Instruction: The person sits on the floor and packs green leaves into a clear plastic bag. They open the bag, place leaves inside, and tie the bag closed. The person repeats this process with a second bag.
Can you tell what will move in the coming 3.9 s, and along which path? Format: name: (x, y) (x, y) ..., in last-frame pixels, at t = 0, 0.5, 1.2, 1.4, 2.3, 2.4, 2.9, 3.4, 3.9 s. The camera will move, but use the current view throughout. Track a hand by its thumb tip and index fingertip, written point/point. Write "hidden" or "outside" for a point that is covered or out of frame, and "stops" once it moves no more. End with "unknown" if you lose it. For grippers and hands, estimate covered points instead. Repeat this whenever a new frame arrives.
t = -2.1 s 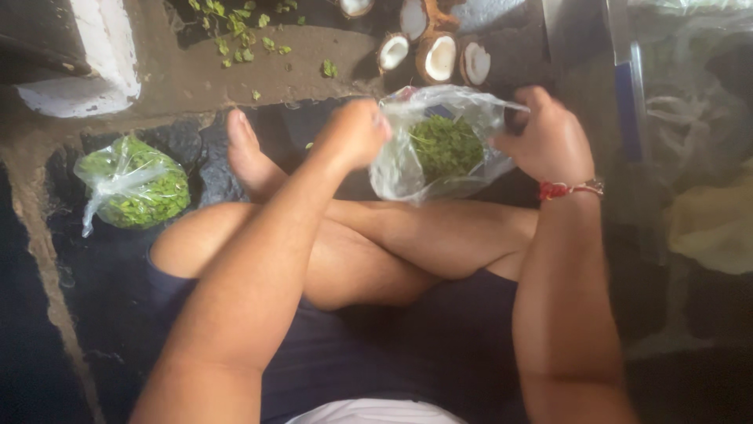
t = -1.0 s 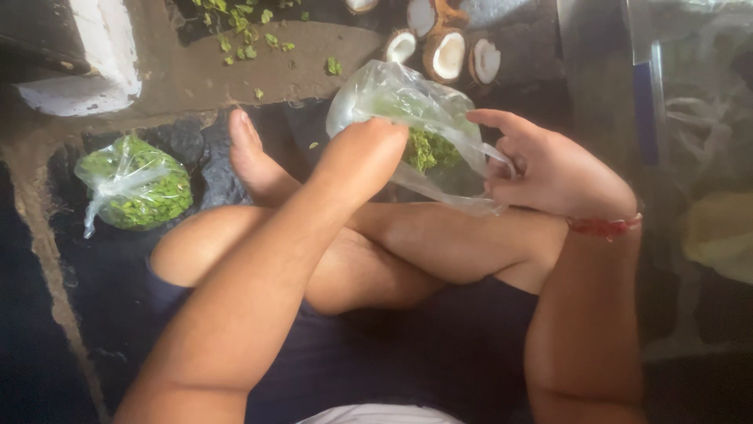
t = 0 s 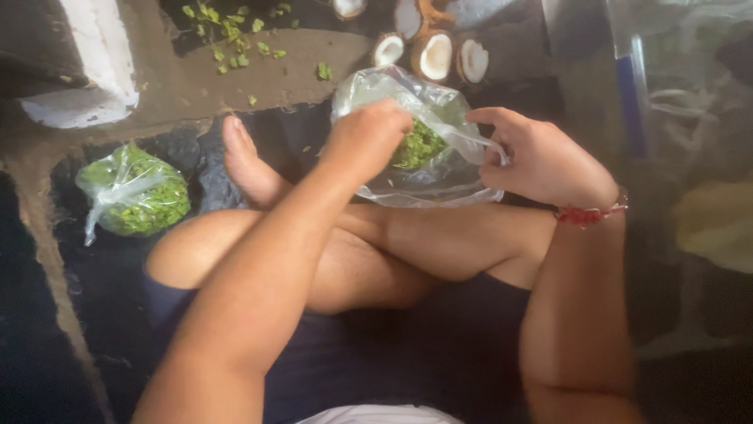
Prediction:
clear plastic bag of green leaves: (418, 139) (420, 134) (421, 135) (422, 133) (422, 116) (421, 117) (423, 120) stops
left hand: (402, 131)/(403, 128) (378, 126)/(385, 128) (396, 130)/(409, 132) (385, 115)/(405, 115) (433, 147)/(434, 137) (431, 141)/(430, 134) (431, 125)/(426, 128) (434, 119)/(436, 117) (433, 114)/(437, 116)
right hand: (486, 169)/(472, 115) (488, 148)/(477, 109) (481, 149)/(474, 114) (486, 143)/(477, 109) (507, 160)/(493, 125) (506, 159)/(492, 127) (503, 160)/(490, 127) (506, 156)/(489, 124) (510, 153)/(491, 120)

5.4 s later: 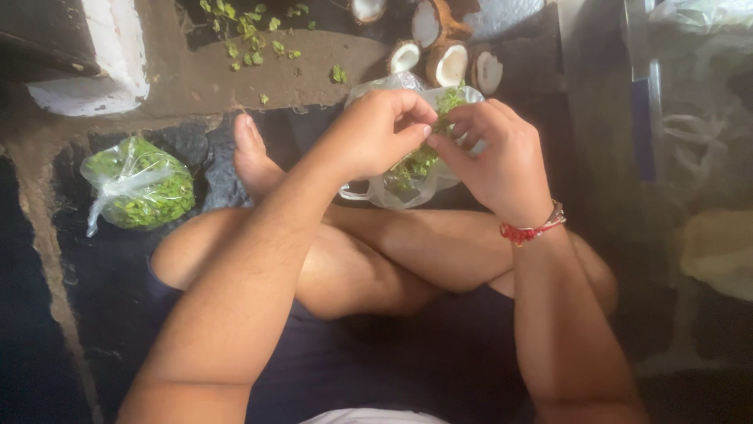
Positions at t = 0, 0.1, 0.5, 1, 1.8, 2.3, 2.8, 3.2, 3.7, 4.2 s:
bunch of green leaves: (431, 135) (430, 136) (437, 131) (438, 129) (444, 132) (444, 134) (440, 128) (445, 129) (451, 127) (452, 128)
left hand: (428, 133)/(431, 121) (428, 135)/(431, 123) (435, 135)/(436, 116) (431, 145)/(437, 113) (443, 131)/(443, 119) (445, 121)/(443, 113) (441, 107)/(440, 101) (447, 115)/(446, 107) (449, 122)/(446, 112) (452, 127)/(447, 114)
right hand: (431, 139)/(451, 119) (441, 135)/(450, 119) (460, 127)/(462, 123) (477, 124)/(473, 120) (457, 126)/(460, 128) (462, 129)/(463, 128) (468, 135)/(464, 131) (475, 132)/(470, 123) (466, 125)/(462, 124) (470, 124)/(465, 125)

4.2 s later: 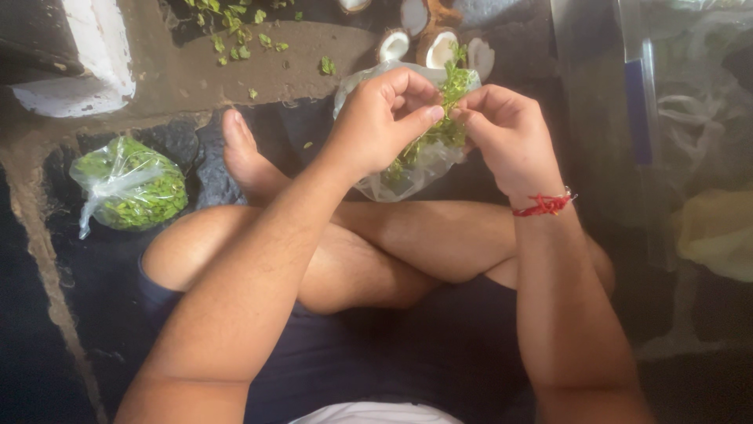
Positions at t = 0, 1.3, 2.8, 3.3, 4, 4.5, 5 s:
clear plastic bag of green leaves: (409, 153) (409, 153) (409, 153) (409, 153) (411, 130) (425, 118) (428, 125)
bunch of green leaves: (442, 115) (446, 109) hidden hidden (408, 112) (422, 117) hidden
left hand: (442, 114)/(437, 101) (439, 107)/(432, 95) (423, 136)/(430, 130) (424, 140)/(416, 150) (388, 122)/(397, 57) (406, 121)/(399, 50) (390, 167)/(391, 93)
right hand: (461, 111)/(456, 111) (476, 101)/(478, 100) (295, 39)/(297, 24) (339, 61)/(343, 39) (427, 145)/(455, 128) (517, 128)/(510, 130) (563, 158)/(550, 142)

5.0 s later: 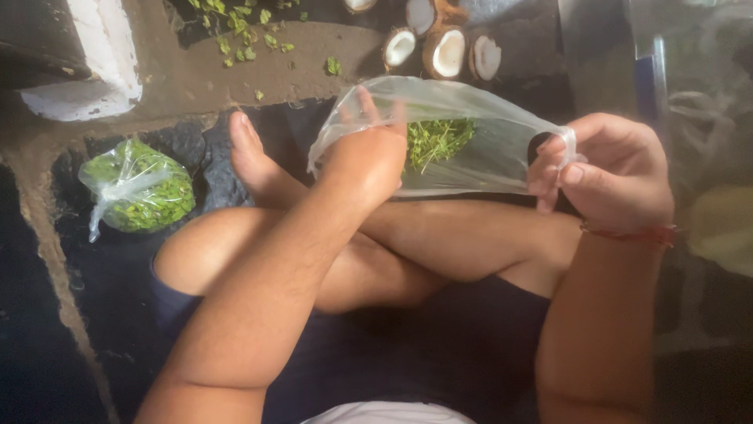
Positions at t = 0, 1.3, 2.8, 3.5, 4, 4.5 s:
clear plastic bag of green leaves: (433, 139) (433, 125) (427, 141) (404, 143) stops
green leafy sprig: hidden hidden (439, 92) (482, 68) (458, 67) (446, 86)
left hand: (395, 175)/(395, 101) (429, 148)/(430, 132) (439, 127)/(428, 117) (439, 115)/(436, 101) (413, 85)/(410, 70) (426, 100)/(420, 88)
right hand: (571, 172)/(558, 155) (571, 88)/(577, 96) (521, 118)/(517, 121) (465, 140)/(459, 142) (437, 144)/(434, 148) (444, 145)/(426, 149)

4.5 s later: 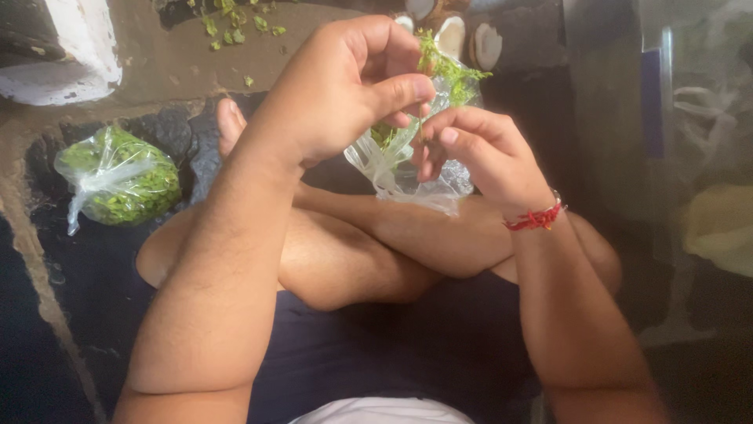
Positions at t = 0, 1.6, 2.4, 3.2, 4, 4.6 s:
clear plastic bag of green leaves: (406, 147) (406, 147) (406, 147) (439, 107) (449, 119) (442, 122)
green leafy sprig: (449, 71) outside hidden (434, 103) hidden hidden
left hand: (428, 86)/(422, 72) outside (381, 12)/outside (409, 144)/(410, 149) (425, 111)/(427, 97) (405, 95)/(416, 90)
right hand: (444, 134)/(426, 138) (252, 2)/outside (387, 189)/(393, 148) (527, 111)/(528, 106) (529, 185)/(529, 109) (560, 197)/(545, 136)

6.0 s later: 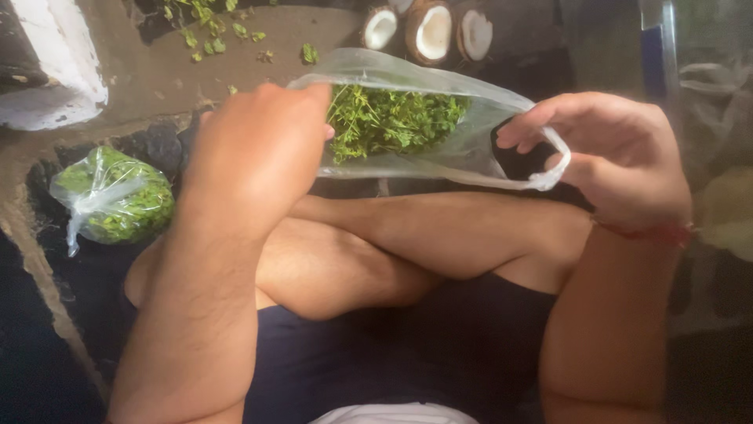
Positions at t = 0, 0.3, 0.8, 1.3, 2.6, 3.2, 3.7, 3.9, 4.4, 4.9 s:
clear plastic bag of green leaves: (406, 124) (409, 108) (409, 120) (439, 124) (437, 122) (425, 132) (427, 119) (428, 131) (409, 121) (410, 117)
left hand: (316, 125)/(309, 123) (316, 115)/(288, 121) (285, 94)/(296, 87) (327, 122)/(324, 61) (468, 104)/(464, 87) (456, 93)/(440, 57) (448, 105)/(452, 84) (427, 71)/(437, 61) (454, 80)/(446, 49) (460, 98)/(448, 50)
right hand: (550, 165)/(532, 131) (617, 135)/(592, 116) (580, 171)/(585, 144) (647, 134)/(673, 83) (468, 91)/(468, 82) (465, 106)/(441, 81) (487, 66)/(467, 55) (465, 87)/(456, 50) (453, 92)/(440, 81) (483, 64)/(466, 57)

